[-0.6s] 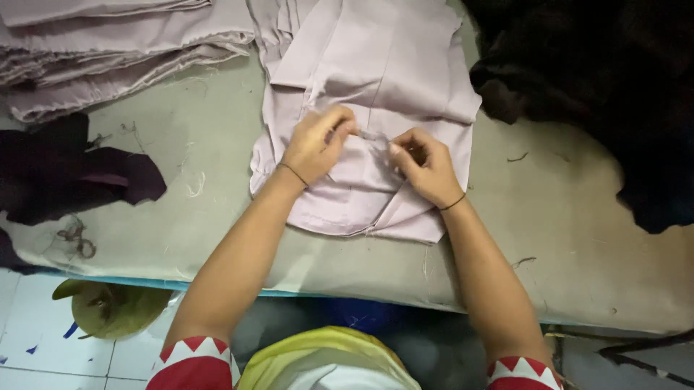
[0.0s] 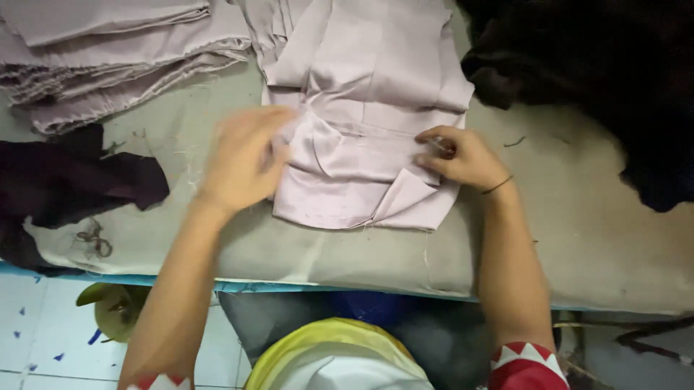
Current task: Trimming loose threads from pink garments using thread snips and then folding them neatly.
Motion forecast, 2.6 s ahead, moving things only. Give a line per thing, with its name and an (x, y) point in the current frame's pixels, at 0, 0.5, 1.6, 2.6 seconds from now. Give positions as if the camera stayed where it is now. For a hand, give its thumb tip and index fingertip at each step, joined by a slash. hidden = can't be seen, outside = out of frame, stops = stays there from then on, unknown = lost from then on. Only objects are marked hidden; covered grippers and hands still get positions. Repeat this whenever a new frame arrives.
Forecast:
pink garment: (369, 114) (370, 116) (370, 136) (369, 142)
thread snips: (439, 145) (466, 168) (389, 204) (383, 220)
left hand: (278, 149)/(285, 116) (325, 189)/(317, 184) (356, 224)/(354, 221) (353, 222)/(352, 221)
right hand: (428, 161)/(421, 136) (445, 189)/(442, 180) (380, 215)/(380, 201) (376, 226)/(376, 215)

